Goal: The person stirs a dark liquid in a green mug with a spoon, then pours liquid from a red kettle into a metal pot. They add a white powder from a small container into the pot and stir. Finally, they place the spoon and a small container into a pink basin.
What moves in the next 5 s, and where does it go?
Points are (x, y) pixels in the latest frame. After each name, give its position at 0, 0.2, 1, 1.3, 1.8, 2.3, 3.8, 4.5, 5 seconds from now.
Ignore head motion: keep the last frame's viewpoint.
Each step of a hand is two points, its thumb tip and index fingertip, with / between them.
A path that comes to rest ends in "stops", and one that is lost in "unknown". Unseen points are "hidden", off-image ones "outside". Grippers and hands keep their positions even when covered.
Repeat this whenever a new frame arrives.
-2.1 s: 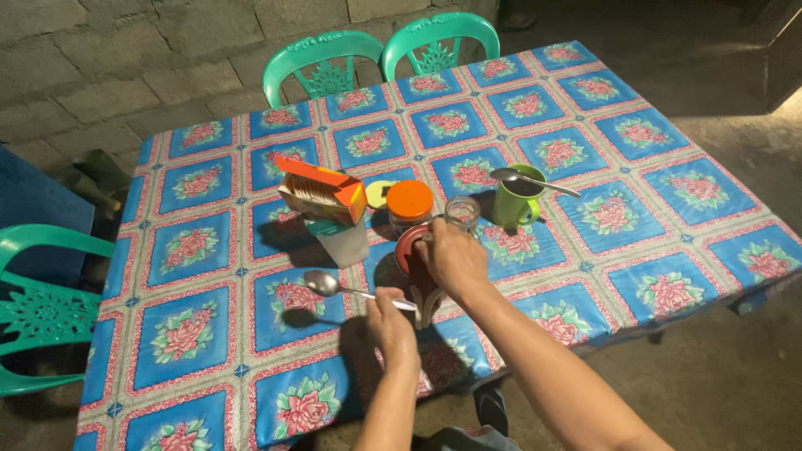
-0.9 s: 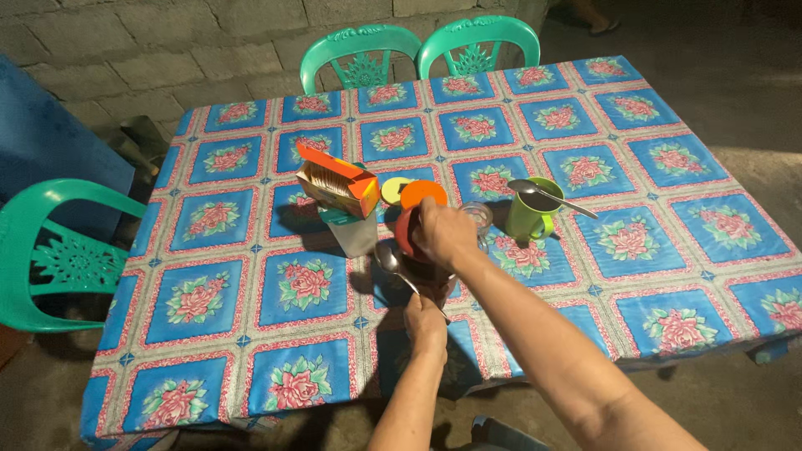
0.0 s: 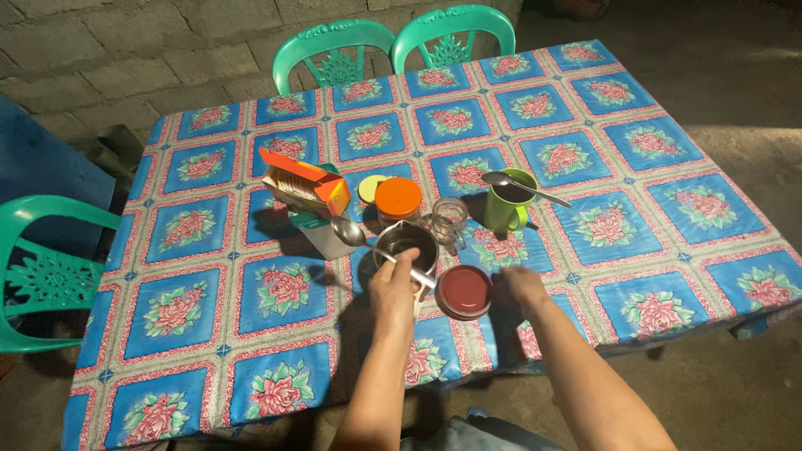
metal spoon: (378, 252) (389, 239) (402, 251) (399, 246) (388, 247) (396, 235) (400, 225) stops
red kettle with cream handle: (407, 254) (407, 254) (407, 254) (383, 258) stops
left hand: (407, 256)/(418, 255) (416, 237)/(427, 236) (382, 276)/(360, 279) (411, 296)/(354, 275) (412, 298)/(359, 266) stops
right hand: (489, 276)/(490, 278) (478, 241)/(468, 255) (404, 244)/(411, 245) (411, 245)/(416, 245) (394, 248)/(400, 246) (401, 234)/(401, 229) (411, 235)/(417, 233) (412, 225)/(412, 226) (413, 224)/(416, 227)

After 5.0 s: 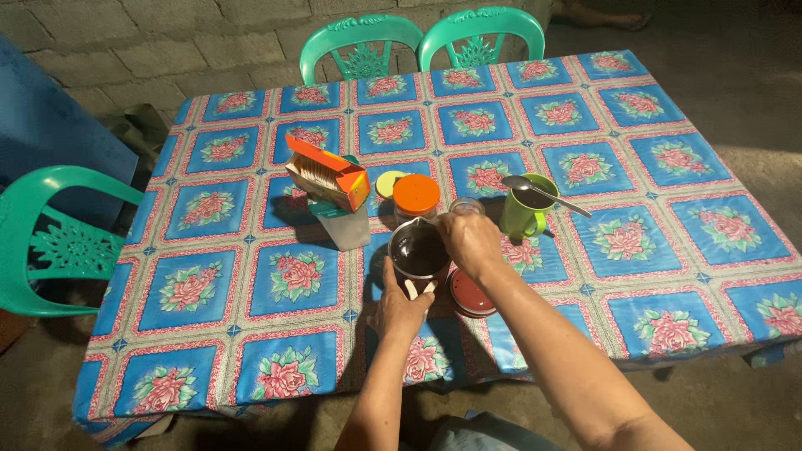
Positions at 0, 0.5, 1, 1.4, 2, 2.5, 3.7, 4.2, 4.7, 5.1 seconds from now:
orange tea box: (327, 174) (327, 174) (327, 174) (327, 174) (327, 174) (327, 174) (327, 174) (335, 179) (343, 173) (359, 171)
plastic container with green lid: (345, 224) (345, 224) (345, 224) (345, 224) (345, 224) (353, 234) (373, 228) stops
left hand: (433, 296)/(381, 257) (433, 297)/(383, 258) (432, 295)/(383, 257) (434, 295)/(383, 257) (387, 253)/(349, 249) (343, 223)/(319, 225) (325, 191)/(306, 169) (344, 192)/(338, 182) (348, 189)/(337, 163) (354, 187)/(353, 169)
right hand: (443, 225)/(446, 228) (440, 230)/(446, 233) (434, 240)/(439, 238) (424, 243)/(425, 240) (427, 248)/(427, 244) (444, 241)/(449, 243) (427, 210)/(429, 181) (399, 195)/(382, 173) (403, 199)/(382, 182) (392, 201)/(389, 180)

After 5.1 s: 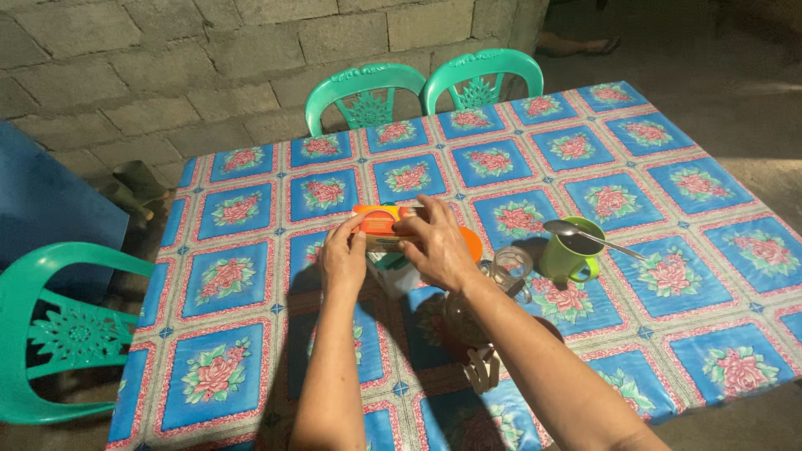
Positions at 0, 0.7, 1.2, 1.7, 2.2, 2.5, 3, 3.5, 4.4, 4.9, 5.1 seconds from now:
metal spoon: hidden hidden hidden (515, 287) (515, 287) (515, 287) (515, 287) (485, 292) (493, 297) (498, 301) (522, 289)
red kettle with cream handle: (467, 322) (467, 322) (467, 322) (467, 322) (527, 305) (553, 303) (538, 310) (529, 316) (545, 327) stops
jar with orange lid: (470, 246) (450, 256) (442, 250) (442, 237) stops
left hand: (361, 234)/(358, 216) (378, 266)/(354, 253) (372, 270)/(362, 253) (381, 299)/(365, 290) (466, 338)/(463, 350) (486, 346)/(478, 346) (475, 345)/(466, 337) (475, 343)/(471, 335) (481, 347)/(476, 347) stops
right hand: (405, 247)/(401, 226) (461, 239)/(467, 215) (450, 270)/(450, 264) (488, 241)/(487, 224) (516, 285)/(525, 274) (502, 285)/(509, 281) (509, 288)/(513, 271) (474, 281)/(472, 275) (486, 279)/(490, 281) (481, 292)/(478, 288) (497, 272)/(493, 264)

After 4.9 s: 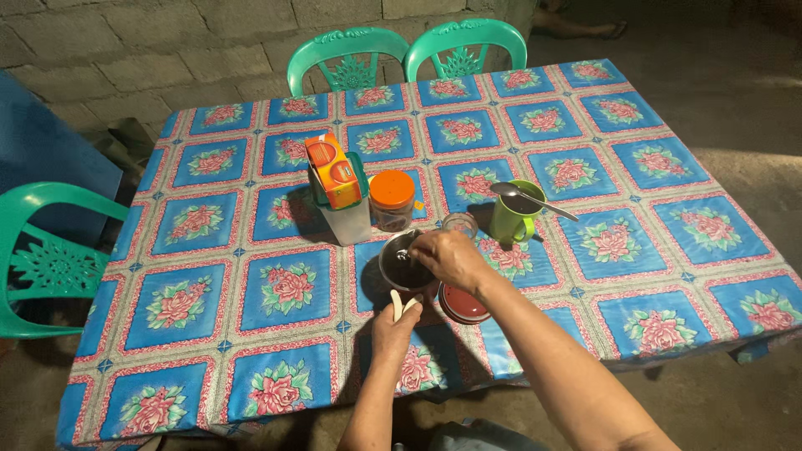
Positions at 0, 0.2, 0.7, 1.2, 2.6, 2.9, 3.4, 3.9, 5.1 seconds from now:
metal spoon: (407, 254) (416, 240) (431, 239) (448, 212) (496, 204) (499, 205) (503, 209) (500, 217) (499, 218)
red kettle with cream handle: (407, 267) (409, 266) (407, 265) (404, 264) (421, 252) (422, 251) (425, 252) (423, 254) (422, 259)
left hand: (417, 305)/(418, 306) (416, 303)/(416, 304) (414, 298)/(414, 298) (408, 290)/(406, 298) (412, 266)/(399, 275) (411, 265)/(400, 278) (414, 261)/(399, 273) (413, 256)/(397, 266) (417, 253)/(397, 260)
right hand: (414, 253)/(414, 250) (422, 232)/(422, 226) (437, 223)/(436, 217) (476, 195)/(469, 192) (530, 200)/(524, 198) (533, 200)/(525, 198) (530, 200)/(525, 196) (526, 207)/(524, 203) (522, 209)/(518, 205)

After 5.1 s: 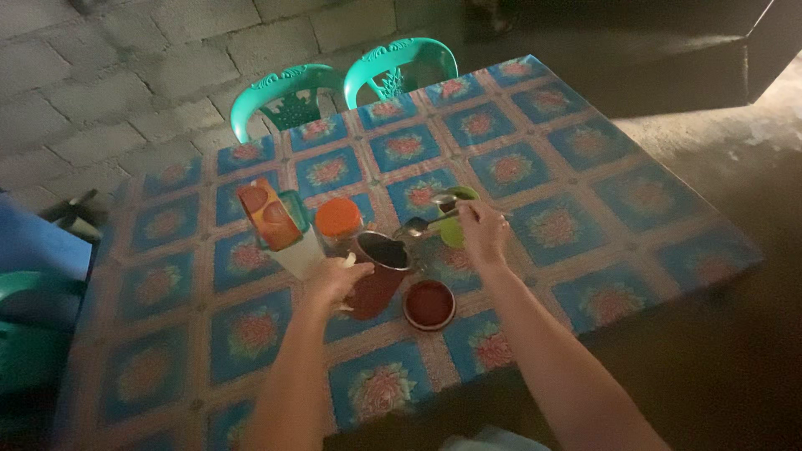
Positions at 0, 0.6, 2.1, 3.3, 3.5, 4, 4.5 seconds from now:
left hand: (371, 266)/(355, 276) (370, 260)/(363, 268) (374, 252)/(360, 257) (374, 243)/(363, 257) stops
right hand: (462, 207)/(459, 204) (460, 208)/(460, 205) (458, 211)/(457, 207) (453, 213)/(452, 211) (452, 213)/(450, 209) (443, 210)/(443, 206) (440, 211)/(440, 206)

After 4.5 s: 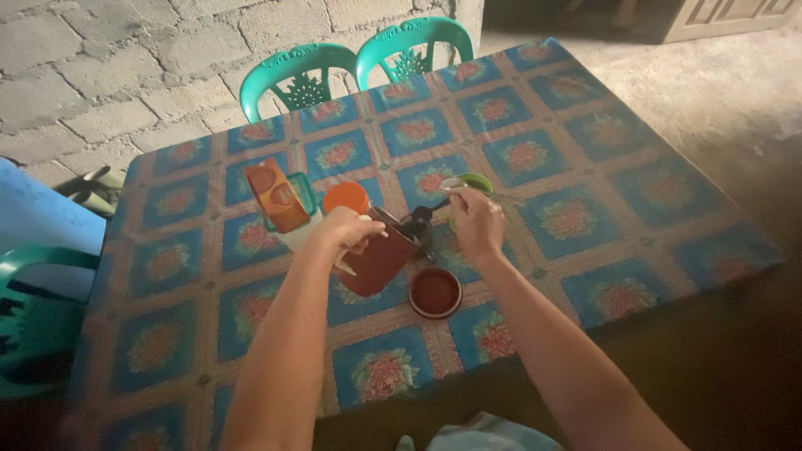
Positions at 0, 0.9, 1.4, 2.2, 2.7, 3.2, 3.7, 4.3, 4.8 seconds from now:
metal spoon: (440, 208) (442, 208) (443, 207) (430, 215) (430, 211) (437, 211) (415, 210) (404, 213) (374, 217)
red kettle lid: (435, 292) (435, 292) (435, 292) (435, 292) (430, 285) (434, 294) (336, 242) (347, 245) (334, 245)
red kettle with cream handle: (378, 254) (381, 255) (380, 257) (368, 257) (352, 263) stops
left hand: (381, 226)/(373, 238) (385, 226)/(378, 238) (361, 253)/(359, 262) (357, 287)/(360, 286) (436, 322)/(431, 299) (431, 315)/(429, 310) (319, 245)/(323, 245) (328, 254)/(320, 259) (319, 255)/(316, 258)
right hand: (453, 195)/(453, 190) (457, 196)/(456, 190) (469, 197)/(464, 198) (468, 204)/(461, 205) (472, 208)/(464, 208) (482, 208)/(476, 207) (459, 206)/(451, 206) (444, 218)/(438, 216) (415, 218)/(409, 215)

